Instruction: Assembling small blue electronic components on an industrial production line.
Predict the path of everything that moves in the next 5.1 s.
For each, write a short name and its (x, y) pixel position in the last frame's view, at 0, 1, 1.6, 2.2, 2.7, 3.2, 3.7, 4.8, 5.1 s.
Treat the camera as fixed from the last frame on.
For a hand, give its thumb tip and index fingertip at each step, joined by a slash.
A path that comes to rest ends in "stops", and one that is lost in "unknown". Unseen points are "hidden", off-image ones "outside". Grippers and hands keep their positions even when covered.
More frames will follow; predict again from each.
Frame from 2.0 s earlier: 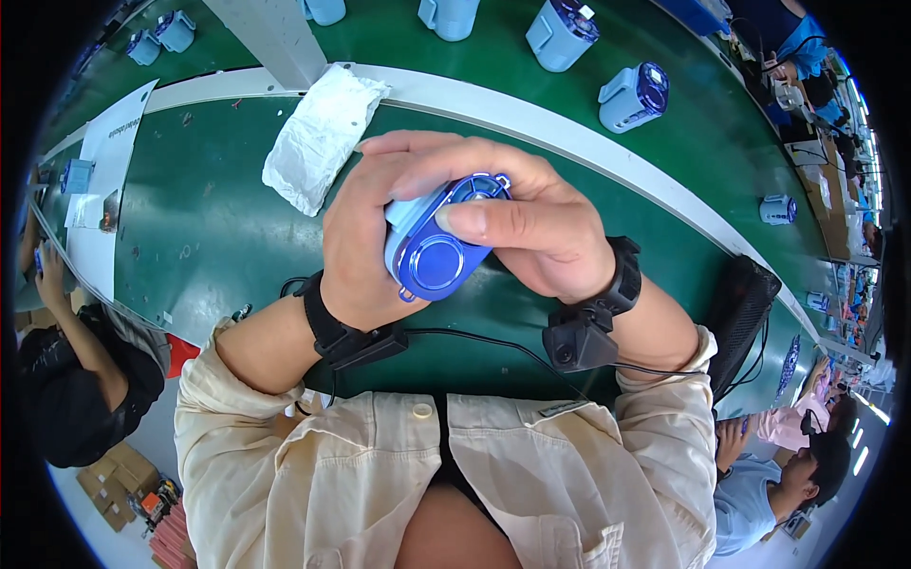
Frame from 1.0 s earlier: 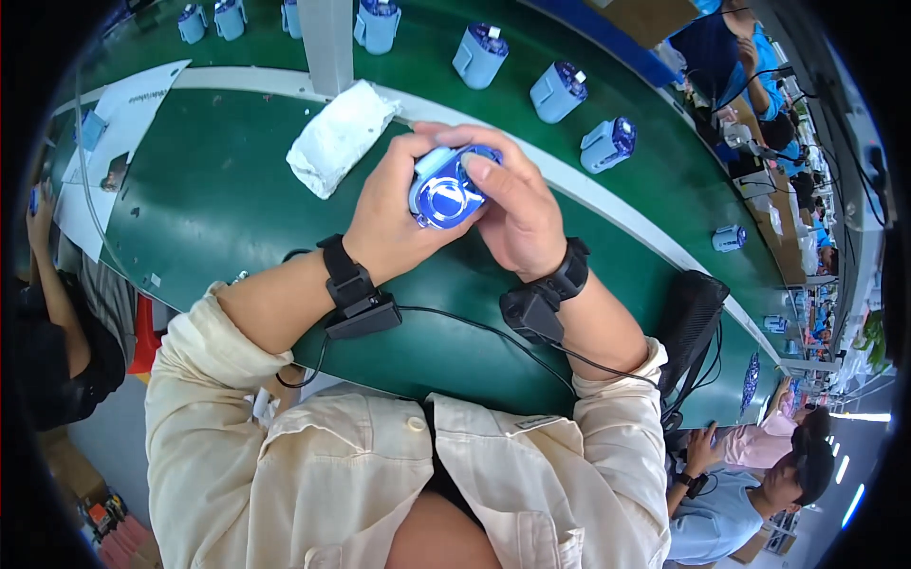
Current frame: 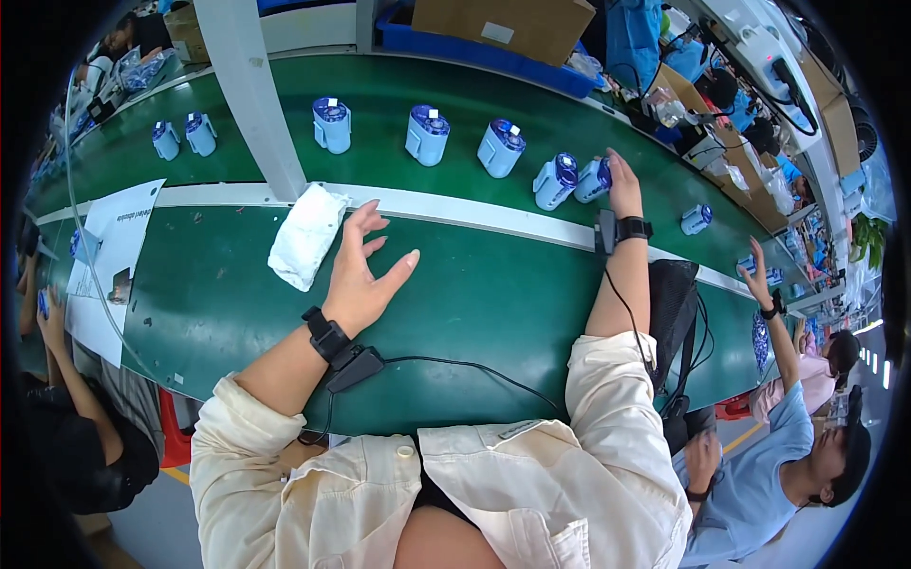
light blue device with shiny dark blue top: (594, 179) (636, 194) stops
light blue device with shiny dark blue top: (501, 148) (420, 295) (427, 293) (412, 282) (403, 271) (399, 264) (410, 264) (558, 175) (558, 175)
light blue device with shiny dark blue top: (427, 135) (427, 135) (427, 135) (427, 135) (427, 135) (427, 135) (427, 135) (427, 135) (465, 235)
left hand: (414, 259)/(375, 202) (442, 350)/(443, 246) (455, 318)/(424, 247) (439, 314)/(406, 252) (431, 300)/(397, 240) (426, 300)/(399, 245) (433, 308)/(406, 250) (442, 316)/(395, 227) (446, 321)/(404, 230)
right hand: (612, 157)/(608, 148) (457, 311)/(420, 248) (446, 266)/(449, 267) (433, 275)/(431, 260) (445, 268)/(433, 244) (438, 280)/(426, 255) (426, 264)/(394, 240) (534, 147)/(551, 125) (479, 243)/(463, 173)

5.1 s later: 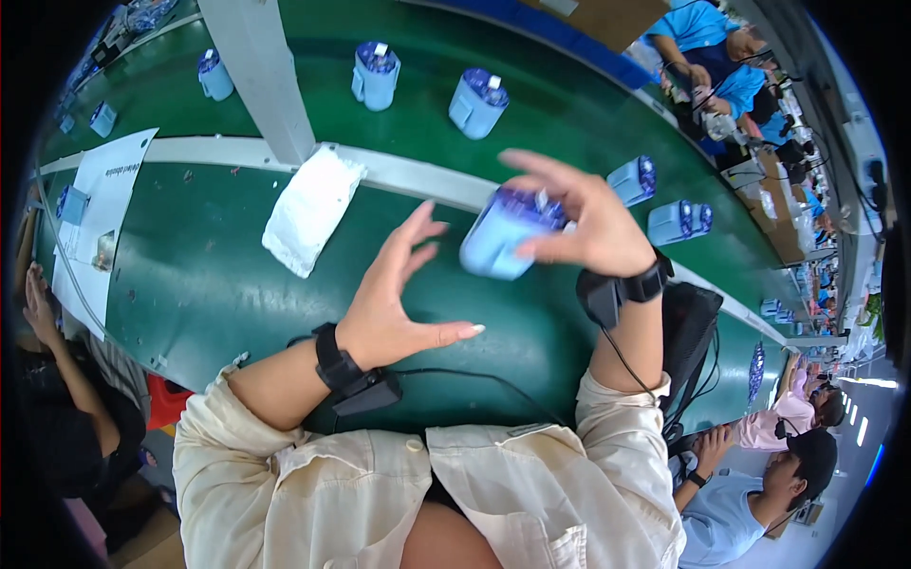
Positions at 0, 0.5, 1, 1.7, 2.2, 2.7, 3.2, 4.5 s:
light blue device with shiny dark blue top: (510, 232) (461, 321) (435, 286) (429, 281) (429, 288) (432, 288) (415, 272) (640, 153)
left hand: (474, 331)/(438, 213) (470, 379)/(482, 264) (458, 306)/(425, 218) (449, 301)/(417, 219) (453, 302)/(416, 223) (443, 304)/(406, 230) (433, 282)/(397, 212) (474, 294)/(415, 192)
right hand: (523, 243)/(516, 155) (489, 310)/(476, 286) (456, 256)/(469, 259) (454, 243)/(425, 229) (457, 251)/(411, 238) (453, 272)/(404, 241) (474, 246)/(450, 200) (615, 157)/(645, 126)

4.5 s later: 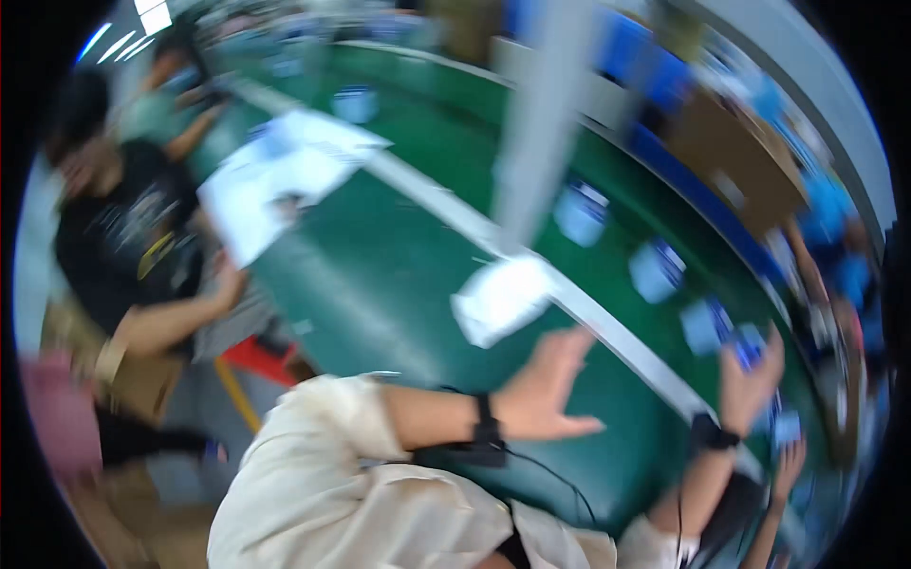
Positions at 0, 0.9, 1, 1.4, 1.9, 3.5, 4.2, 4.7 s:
light blue device with shiny dark blue top: (747, 346) (744, 367) (744, 369) (741, 380) stops
light blue device with shiny dark blue top: (705, 324) (718, 340) (706, 349) (578, 419) (571, 426) (574, 398) (567, 387) (569, 382)
left hand: (587, 421)/(585, 327) (617, 420)/(614, 318) (618, 426)/(614, 319) (576, 457)/(613, 357) (570, 457)/(611, 368) (575, 407)/(589, 326) (578, 400)/(585, 322) (570, 388)/(579, 314)
right hand: (727, 344)/(758, 321) (717, 331)/(736, 313) (715, 360)/(726, 331) (600, 449)/(611, 395) (604, 441)/(608, 416) (604, 397)/(611, 381) (599, 404)/(603, 378) (599, 393)/(607, 368)

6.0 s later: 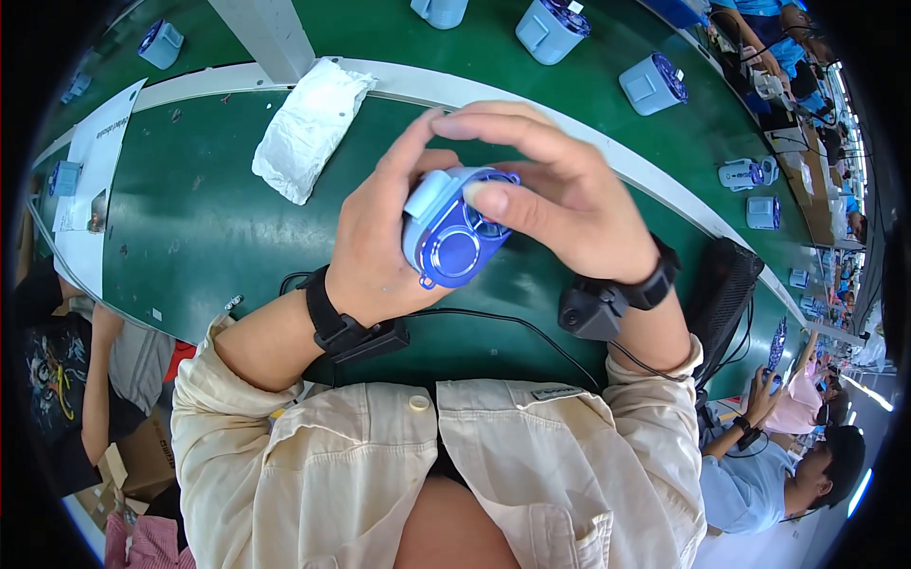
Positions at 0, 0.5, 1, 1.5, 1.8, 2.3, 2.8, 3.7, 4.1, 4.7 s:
light blue device with shiny dark blue top: (458, 226) (453, 201) (457, 219) (445, 200) (452, 199) (482, 215) (487, 265) (502, 287) (503, 279) (499, 287)
left hand: (481, 234)/(445, 115) (475, 214)/(426, 103) (470, 244)/(449, 122) (476, 216)/(423, 99) (465, 211)/(421, 96) (478, 235)/(467, 116) (483, 297)/(518, 181) (479, 293)/(512, 185) (491, 272)/(474, 146) (505, 300)/(493, 174)
right hand: (487, 184)/(456, 135) (493, 143)/(431, 136) (494, 217)/(445, 175) (522, 188)/(515, 146) (521, 199)/(520, 163) (554, 215)/(541, 168) (607, 258)/(608, 227) (561, 275)/(554, 238) (522, 246)/(464, 175) (508, 271)/(467, 193)

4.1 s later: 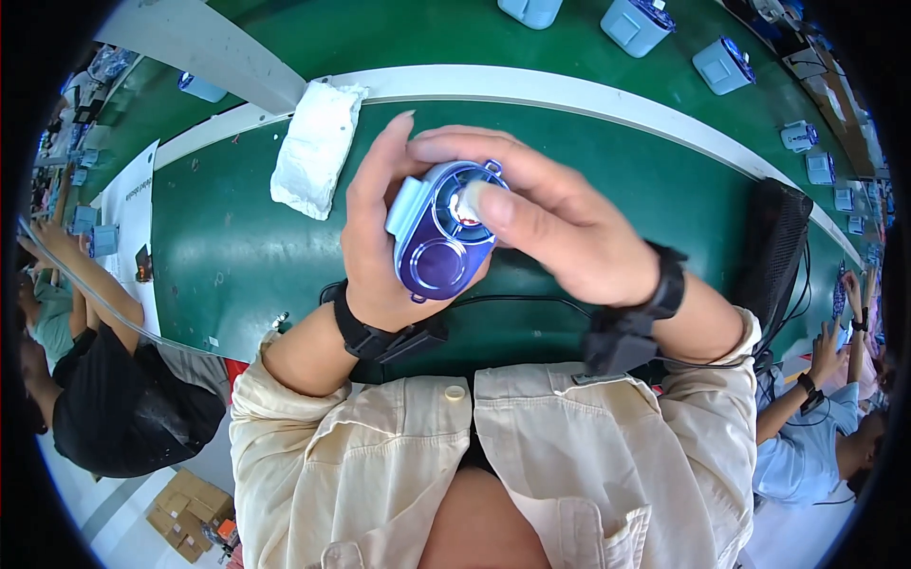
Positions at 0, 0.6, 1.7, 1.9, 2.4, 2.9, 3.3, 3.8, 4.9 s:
light blue device with shiny dark blue top: (446, 230) (455, 245) (421, 209) (424, 212) (442, 209) outside (563, 2) stops
light blue device with shiny dark blue top: (723, 65) (723, 65) (723, 65) (723, 65) (723, 65) (723, 65) (723, 65) (809, 74) (481, 240)
left hand: (495, 249)/(417, 120) (514, 276)/(454, 144) (495, 219)/(427, 150) (494, 233)/(424, 154) (505, 240)/(433, 161) (473, 198)/(374, 103) (467, 190)/(376, 106) (475, 217)/(413, 121) (510, 275)/(454, 151)
right hand: (482, 200)/(422, 151) (473, 229)/(421, 165) (457, 227)/(449, 191) (475, 222)/(449, 172) (425, 229)/(392, 154) (478, 2)/outside outside (761, 76)/(787, 69) (488, 267)/(474, 202)

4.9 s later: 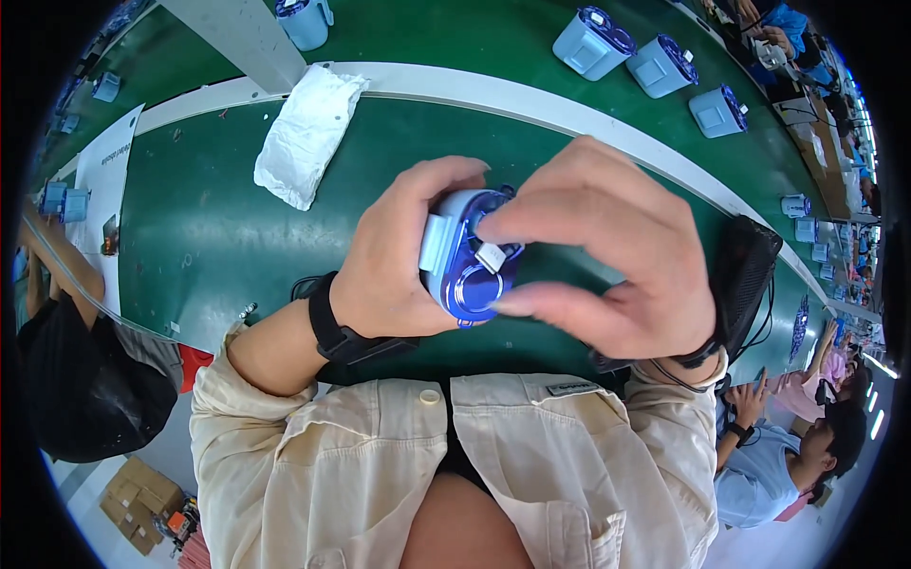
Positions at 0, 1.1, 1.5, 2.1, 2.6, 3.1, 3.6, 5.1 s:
light blue device with shiny dark blue top: (471, 256) (471, 249) (466, 241) (468, 243) (463, 246) (457, 235) (463, 244) (448, 242)
left hand: (506, 298)/(475, 171) (502, 281)/(471, 171) (493, 274)/(463, 157) (493, 273)/(465, 165) (491, 278)/(460, 163) (483, 268)/(450, 152) (493, 276)/(463, 152) (490, 280)/(437, 158)
right hand: (507, 299)/(508, 236) (509, 221)/(508, 198) (508, 224)/(514, 188) (507, 206)/(504, 184) (496, 211)/(500, 194) (488, 190)/(479, 146) (498, 194)/(452, 185) (465, 198)/(440, 160)

